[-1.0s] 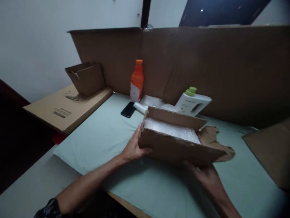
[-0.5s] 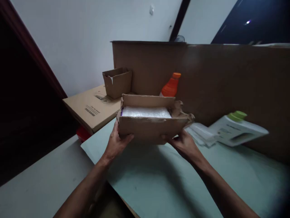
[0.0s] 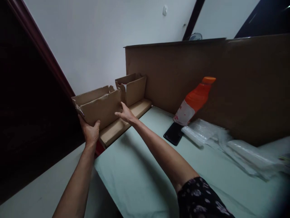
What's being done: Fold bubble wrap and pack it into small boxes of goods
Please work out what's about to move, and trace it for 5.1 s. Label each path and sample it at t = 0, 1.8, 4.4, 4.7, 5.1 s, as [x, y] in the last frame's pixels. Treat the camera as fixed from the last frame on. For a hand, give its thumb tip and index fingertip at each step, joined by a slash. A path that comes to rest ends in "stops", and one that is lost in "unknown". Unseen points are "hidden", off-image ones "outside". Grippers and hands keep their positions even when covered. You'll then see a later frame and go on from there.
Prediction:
cardboard box with bubble-wrapped purple item: [99, 109] [117, 113] stops
bubble wrap sheet: [193, 136] [193, 136] [205, 186] [236, 206] outside
left hand: [100, 120]/[80, 111] [231, 213]/[222, 188] [211, 190]/[205, 183] [241, 214]/[231, 202] outside

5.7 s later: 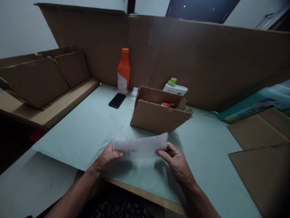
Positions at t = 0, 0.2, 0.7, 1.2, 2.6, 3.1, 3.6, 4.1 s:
bubble wrap sheet: [140, 147] [145, 144] [152, 157] [147, 156] [155, 156] [156, 158] [138, 152] [143, 160]
left hand: [126, 154]/[129, 146] [126, 153]/[126, 127] [106, 151]/[112, 144] [124, 164]/[130, 155] [126, 168]/[133, 150] [125, 165]/[131, 151] [127, 155]/[128, 142] [127, 150]/[136, 142]
right hand: [156, 149]/[154, 148] [168, 144]/[167, 142] [201, 159]/[192, 154] [169, 168]/[166, 156] [193, 167]/[192, 161] [186, 162]/[189, 150] [154, 148]/[152, 145] [161, 176]/[156, 166]

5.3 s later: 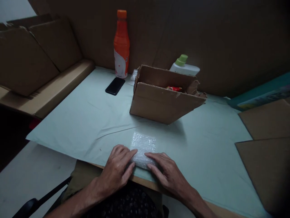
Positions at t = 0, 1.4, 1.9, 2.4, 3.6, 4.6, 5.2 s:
cardboard box with red snack packet: [164, 97] [166, 100] [165, 97] [169, 100] [148, 119] [137, 106] [149, 103]
bubble wrap sheet: [144, 150] hidden [175, 104] hidden [127, 118] [115, 102] [130, 101]
left hand: [133, 161]/[139, 151] [141, 107]/[149, 107] [144, 100]/[152, 100] [137, 112]/[130, 93] [121, 95]/[122, 96] [105, 125]/[104, 108] [129, 134]/[114, 100]

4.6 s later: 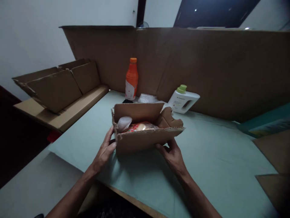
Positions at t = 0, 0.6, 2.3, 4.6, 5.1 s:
cardboard box with red snack packet: [143, 128] [156, 126] [96, 80] [95, 82] [95, 82]
bubble wrap sheet: [124, 124] [137, 123] hidden hidden hidden
left hand: [115, 143]/[115, 128] [135, 154]/[123, 121] [99, 96]/[91, 88] [135, 129]/[135, 123] [135, 131]/[134, 128]
right hand: [158, 144]/[162, 138] [163, 144]/[168, 133] [101, 92]/[102, 85] [181, 128]/[170, 132] [176, 105]/[174, 104]

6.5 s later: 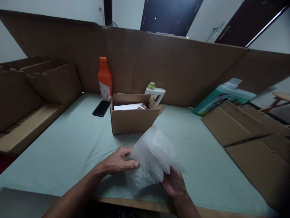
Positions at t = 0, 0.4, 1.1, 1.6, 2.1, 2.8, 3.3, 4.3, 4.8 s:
cardboard box with white carton: [133, 115] [133, 115] [136, 113] [145, 108] stops
bubble wrap sheet: [152, 159] [141, 156] [142, 162] [142, 162] [141, 167] [137, 157] [140, 157] [135, 163] [129, 146]
left hand: [139, 164]/[140, 159] [128, 160]/[127, 157] [121, 127]/[117, 119] [122, 129]/[120, 117] [116, 160]/[120, 158] [126, 167]/[130, 152] [115, 152]/[114, 141] [113, 182]/[129, 162] [122, 162]/[120, 145]
right hand: [164, 159]/[156, 149] [161, 148]/[161, 144] [148, 128]/[148, 122] [158, 131]/[157, 126] [156, 155]/[156, 156] [143, 163]/[141, 150] [165, 153]/[164, 149] [147, 178]/[143, 178] [149, 170]/[145, 161]

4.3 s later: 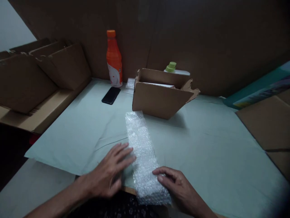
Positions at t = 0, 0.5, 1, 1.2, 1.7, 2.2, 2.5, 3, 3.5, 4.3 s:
cardboard box with white carton: [162, 95] [162, 95] [162, 95] [162, 95] [162, 95] [162, 95] [162, 95] [165, 99] [149, 128] [143, 130]
bubble wrap sheet: [144, 156] [139, 138] [138, 146] [137, 144] [137, 149] [134, 157] [158, 155] [195, 158] [249, 125] [208, 128]
left hand: [120, 172]/[138, 155] [130, 153]/[129, 136] [129, 166]/[132, 151] [130, 155]/[130, 143] [129, 152]/[131, 139] [129, 156]/[121, 137] [145, 145]/[146, 122] [147, 100]/[151, 104] [126, 135]/[134, 132] [156, 130]/[165, 141]
right hand: [157, 175]/[152, 173] [160, 167]/[156, 157] [144, 163]/[138, 157] [147, 160]/[143, 152] [146, 161]/[142, 152] [142, 162]/[139, 149] [158, 151]/[157, 151] [198, 158]/[191, 150] [253, 128]/[277, 106] [212, 128]/[225, 110]

